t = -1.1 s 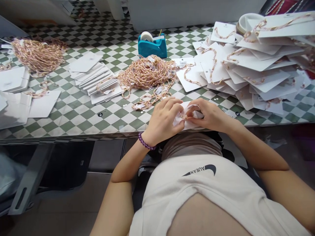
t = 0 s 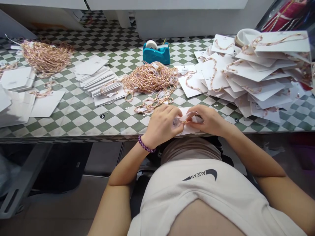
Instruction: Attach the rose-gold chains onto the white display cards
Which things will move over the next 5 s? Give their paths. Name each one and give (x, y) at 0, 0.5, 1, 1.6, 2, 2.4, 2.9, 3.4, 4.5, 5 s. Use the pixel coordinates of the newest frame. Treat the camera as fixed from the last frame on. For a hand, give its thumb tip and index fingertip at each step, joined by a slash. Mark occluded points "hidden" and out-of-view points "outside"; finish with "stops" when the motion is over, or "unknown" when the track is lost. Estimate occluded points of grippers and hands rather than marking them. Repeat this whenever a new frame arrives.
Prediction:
left hand: (180, 121)/(179, 119) (180, 122)/(183, 113) (181, 122)/(179, 118) (180, 120)/(178, 122) stops
right hand: (187, 122)/(187, 117) (187, 122)/(187, 116) (188, 123)/(188, 115) (191, 122)/(191, 116) (189, 122)/(190, 121) (187, 124)/(188, 122) (187, 126)/(188, 124) (185, 126)/(186, 125) (183, 122)/(187, 120) (183, 122)/(186, 119)

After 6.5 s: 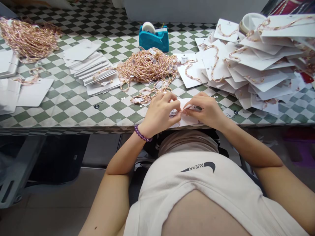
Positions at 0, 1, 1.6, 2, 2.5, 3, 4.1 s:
left hand: (179, 112)/(178, 113) (179, 112)/(178, 112) (179, 111)/(179, 111) (179, 111)/(177, 111) (177, 111)/(176, 109) (179, 111)/(177, 110) (174, 108)/(179, 106)
right hand: (183, 111)/(184, 111) (182, 108)/(179, 102) (180, 104)/(179, 95) (183, 113)/(178, 109) (183, 132)/(177, 110) (185, 130)/(180, 117) (187, 121)/(184, 117)

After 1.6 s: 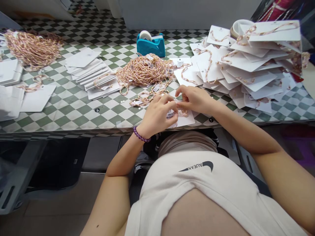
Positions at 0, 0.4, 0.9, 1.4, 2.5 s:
right hand: (177, 105)/(176, 96) (180, 113)/(176, 110) (180, 132)/(175, 111) (183, 130)/(177, 118) (184, 122)/(182, 118)

